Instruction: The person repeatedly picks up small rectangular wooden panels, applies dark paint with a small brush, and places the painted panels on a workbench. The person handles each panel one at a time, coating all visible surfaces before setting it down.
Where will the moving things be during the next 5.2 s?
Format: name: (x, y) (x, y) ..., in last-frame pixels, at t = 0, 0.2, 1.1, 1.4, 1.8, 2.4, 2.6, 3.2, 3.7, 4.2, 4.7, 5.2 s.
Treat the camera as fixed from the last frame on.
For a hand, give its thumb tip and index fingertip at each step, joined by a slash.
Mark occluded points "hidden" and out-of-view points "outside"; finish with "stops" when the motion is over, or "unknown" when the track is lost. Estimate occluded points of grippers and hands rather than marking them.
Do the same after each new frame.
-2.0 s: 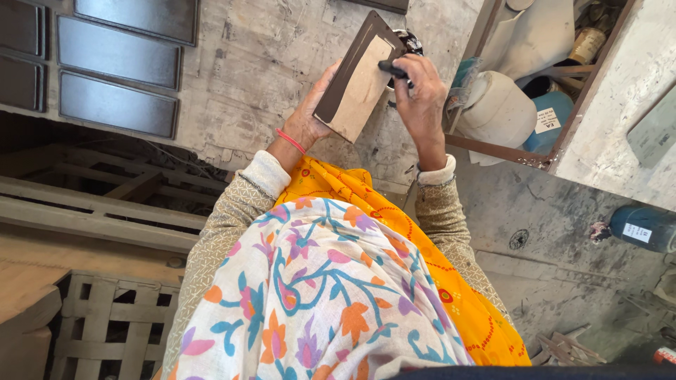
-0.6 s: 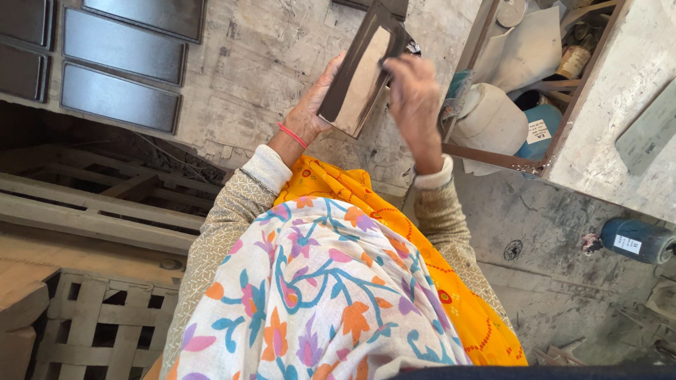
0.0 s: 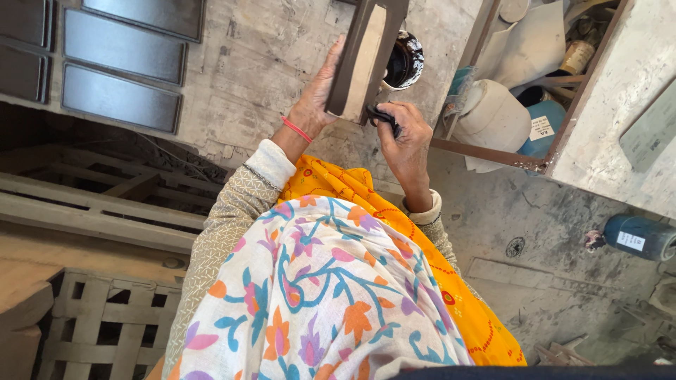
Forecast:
rectangular wooden panel: (367, 55) (368, 53) (362, 64) (369, 68) (364, 81) (362, 87) (359, 89) (349, 89) (329, 46) outside outside outside
small black paint applicator rag: (383, 117) (378, 117) (380, 126) (365, 124) (402, 48) (399, 56) (383, 74) (385, 61) (362, 133) (373, 99) (346, 32) (371, 73)
left hand: (338, 40)/(371, 49) (343, 40)/(376, 53) (337, 51)/(366, 61) (341, 60)/(367, 69) (344, 74)/(366, 85) (346, 79)/(367, 87) (341, 79)/(363, 85) (325, 80)/(350, 90) (293, 36)/(332, 37) outside outside outside
right hand: (382, 119)/(382, 107) (377, 119)/(378, 108) (377, 131)/(374, 119) (362, 127)/(361, 117) (400, 41)/(398, 34) (395, 54)/(394, 45) (384, 68)/(381, 59) (389, 67)/(388, 58) (358, 137)/(356, 126) (368, 103)/(369, 92) (346, 40)/(344, 23) (365, 75)/(365, 63)

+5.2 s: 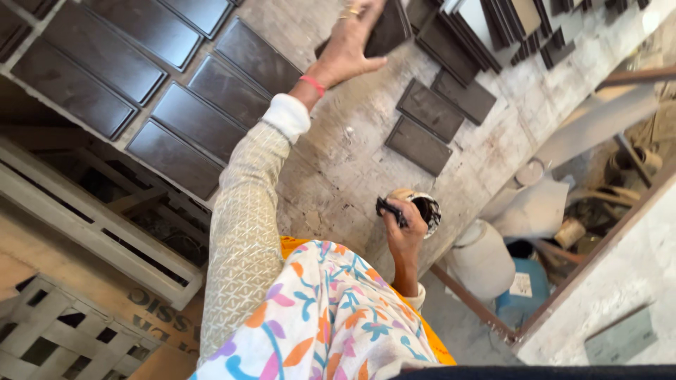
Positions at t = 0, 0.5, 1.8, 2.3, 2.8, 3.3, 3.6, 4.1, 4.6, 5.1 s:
rectangular wooden panel: (378, 30) (296, 20) (276, 23) (276, 23) (276, 23) (276, 23) hidden hidden hidden hidden
rectangular wooden panel: (418, 146) (418, 146) (387, 154) (357, 162) (327, 186) (352, 194) (368, 197) (379, 201) (373, 222) (374, 227)
small black paint applicator rag: (391, 210) (395, 213) (401, 270) (422, 229) (402, 197) (426, 206) (423, 207) (355, 246) (413, 217) (421, 208)
left hand: (387, 58)/outside (324, 50)/(357, 27) (382, 159)/(408, 138) (353, 181)/(372, 141) (306, 168)/(337, 176) (330, 172)/(361, 184) (348, 178)/(376, 188) (361, 188)/(375, 199) (366, 209)/(386, 207) (362, 213)/(383, 211)
right hand: (386, 209)/(389, 201) (391, 212)/(394, 205) (396, 269)/(405, 264) (419, 229)/(425, 222) (399, 197)/(402, 187) (425, 214)/(428, 203) (415, 204)/(421, 196) (350, 249)/(350, 240) (405, 212)/(405, 210) (418, 206)/(424, 202)

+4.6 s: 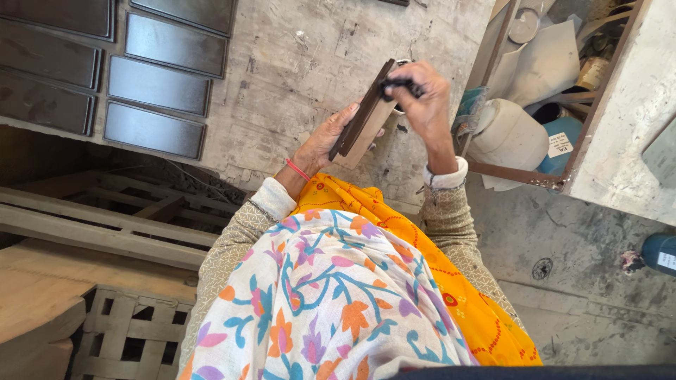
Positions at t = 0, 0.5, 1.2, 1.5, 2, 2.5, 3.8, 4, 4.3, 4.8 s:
rectangular wooden panel: (364, 114) (367, 118) (363, 108) (374, 105) (369, 81) (373, 85) (366, 83) (366, 88) (374, 100) (375, 100)
small black paint applicator rag: (399, 87) (403, 74) (423, 93) (408, 64) (363, 136) (372, 128) (364, 138) (372, 135) (367, 124) (358, 156)
left hand: (352, 105)/(374, 99) (350, 110)/(373, 105) (342, 98)/(370, 101) (357, 93)/(381, 97) (353, 75)/(371, 78) (359, 78)/(376, 72) (352, 74)/(370, 76) (349, 74)/(372, 82) (359, 81)/(375, 92) (361, 78)/(374, 85)
right hand: (389, 86)/(388, 82) (400, 74)/(403, 65) (421, 99)/(427, 86) (412, 65)/(410, 52) (362, 131)/(353, 124) (376, 130)/(369, 121) (366, 140)/(359, 132) (369, 142)/(360, 138) (369, 139)/(357, 133) (368, 170)/(354, 163)

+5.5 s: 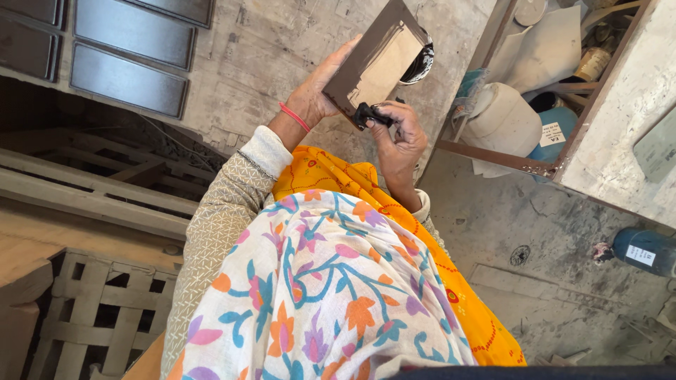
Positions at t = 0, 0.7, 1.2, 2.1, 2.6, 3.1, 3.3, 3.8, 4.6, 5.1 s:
rectangular wooden panel: (376, 63) (377, 75) (374, 70) (336, 63) (347, 60) (356, 68) (355, 70) (361, 69) (361, 75) (363, 79)
small black paint applicator rag: (371, 115) (418, 79) (444, 59) (405, 56) (401, 60) (396, 41) (378, 38) (376, 80) (387, 79) (410, 50)
left hand: (356, 36)/(377, 51) (356, 53)/(378, 57) (351, 50)/(377, 58) (312, 46)/(339, 55) (323, 45)/(351, 54) (337, 52)/(369, 62) (336, 55)/(366, 65) (339, 57)/(364, 66) (340, 62)/(364, 69) (343, 64)/(368, 70)
right hand: (370, 121)/(380, 112) (413, 81)/(425, 78) (444, 61)/(451, 50) (407, 58)/(405, 42) (405, 63)/(403, 48) (399, 44)/(397, 28) (384, 42)/(376, 28) (381, 77)/(378, 66) (393, 76)/(388, 69) (417, 60)/(414, 45)

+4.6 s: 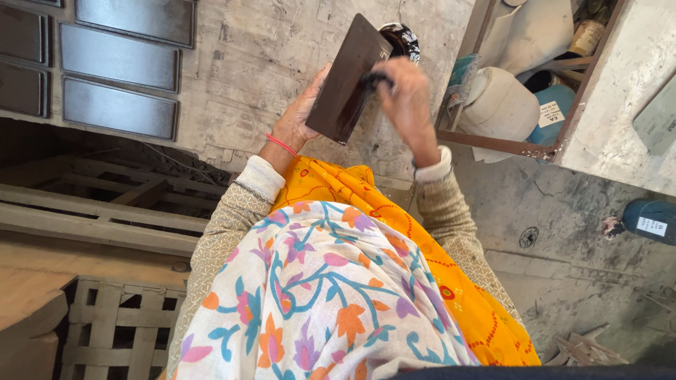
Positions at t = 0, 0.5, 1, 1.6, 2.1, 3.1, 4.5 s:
rectangular wooden panel: (350, 78) (351, 81) (339, 64) (341, 68) (338, 72) outside outside
small black paint applicator rag: (376, 80) (395, 49) (336, 146) (357, 133) (359, 135) (353, 63) (370, 52)
left hand: (327, 67)/(351, 71) (331, 68)/(356, 72) (316, 47)/(341, 47) (317, 42)/(345, 44) (312, 43)/(338, 38) outside outside
right hand: (381, 76)/(376, 70) (404, 58)/(399, 44) (348, 146)/(342, 142) (366, 138)/(357, 130) (369, 141)/(359, 134) (356, 69)/(353, 55) (373, 56)/(372, 41)

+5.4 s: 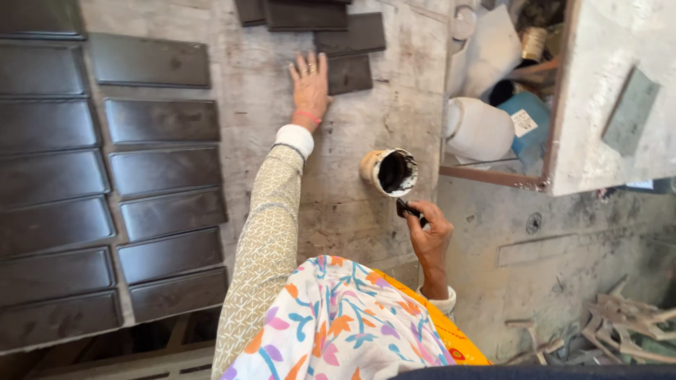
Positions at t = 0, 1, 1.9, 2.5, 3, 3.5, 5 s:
rectangular wooden panel: (338, 75) (369, 224) (378, 253) (393, 249) (377, 226) (372, 226) (375, 218)
small black paint applicator rag: (409, 211) (390, 194) (377, 191) (394, 156) (395, 180) (394, 178) (401, 164)
left hand: (337, 98)/(324, 41) (332, 226)/(364, 186) (352, 253)/(355, 193) (354, 244)/(367, 194) (345, 211)/(358, 181) (347, 208)/(355, 177) (347, 189)/(368, 178)
right hand: (409, 212)/(413, 203) (392, 198)/(396, 189) (378, 190)/(381, 178) (392, 152)/(395, 145) (395, 179)/(398, 170) (395, 175)/(396, 168) (400, 172)/(395, 170)

